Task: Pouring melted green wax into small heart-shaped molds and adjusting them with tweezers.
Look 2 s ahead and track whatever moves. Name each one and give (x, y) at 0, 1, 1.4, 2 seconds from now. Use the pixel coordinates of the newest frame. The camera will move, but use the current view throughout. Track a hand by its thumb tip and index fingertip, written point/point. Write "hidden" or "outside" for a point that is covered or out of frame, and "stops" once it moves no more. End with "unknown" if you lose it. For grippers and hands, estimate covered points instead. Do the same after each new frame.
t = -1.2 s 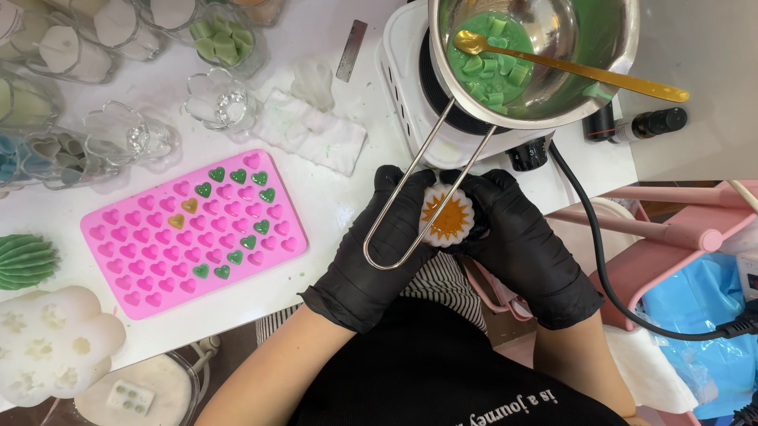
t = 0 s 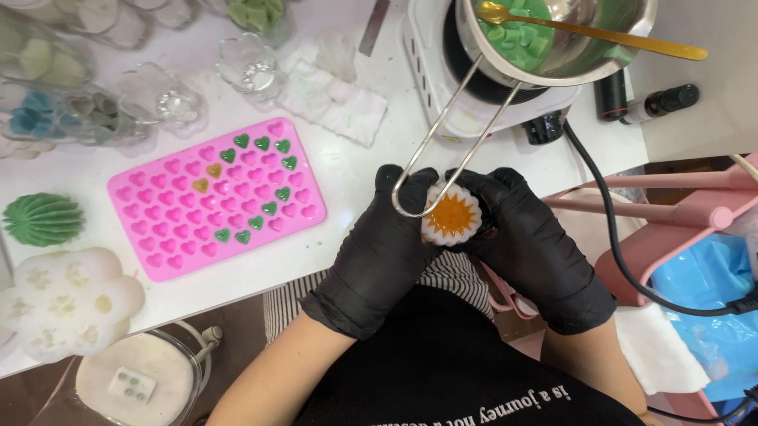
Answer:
white fluted silicone mold with orange wax: (451, 214) (194, 341) (92, 384) (21, 350)
left hand: (436, 242)/(434, 174) (216, 369)/(148, 325) (136, 399)/(39, 375) (91, 364)/outside
right hand: (456, 242)/(458, 179) (243, 341)/(153, 317) (149, 381)/(31, 380) (67, 353)/outside

